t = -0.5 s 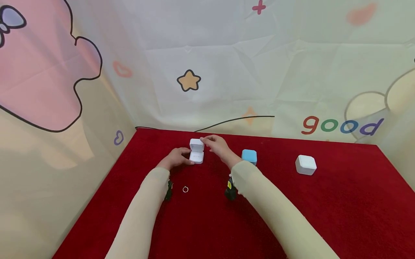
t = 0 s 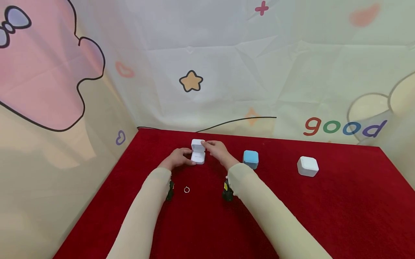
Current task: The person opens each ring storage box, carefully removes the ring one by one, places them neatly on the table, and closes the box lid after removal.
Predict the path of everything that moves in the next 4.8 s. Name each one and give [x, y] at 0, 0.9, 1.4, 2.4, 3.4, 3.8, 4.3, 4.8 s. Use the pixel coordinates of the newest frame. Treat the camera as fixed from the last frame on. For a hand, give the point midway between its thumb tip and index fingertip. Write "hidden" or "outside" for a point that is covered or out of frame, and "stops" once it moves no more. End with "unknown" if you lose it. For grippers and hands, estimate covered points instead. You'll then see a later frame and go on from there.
right hand: [207, 142] [205, 143] [205, 144] [205, 145] [205, 148] [203, 149] stops

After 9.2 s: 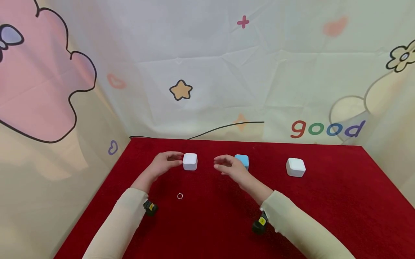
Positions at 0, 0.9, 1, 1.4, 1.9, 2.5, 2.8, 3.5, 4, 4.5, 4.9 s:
left hand: [186, 156] [197, 156] [199, 156] [211, 157] [223, 157] [230, 156] [233, 156] [237, 160] stops
right hand: [216, 161] [238, 158] [240, 157] [249, 155] [252, 155] [251, 152] [249, 153] [244, 156] stops

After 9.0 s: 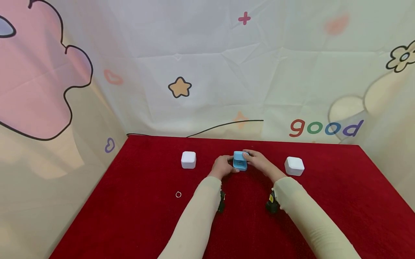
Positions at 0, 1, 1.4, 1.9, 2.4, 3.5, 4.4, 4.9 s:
right hand: [243, 151] [243, 149] [242, 148] [243, 148] [243, 147] [245, 146] [250, 145] [250, 148]

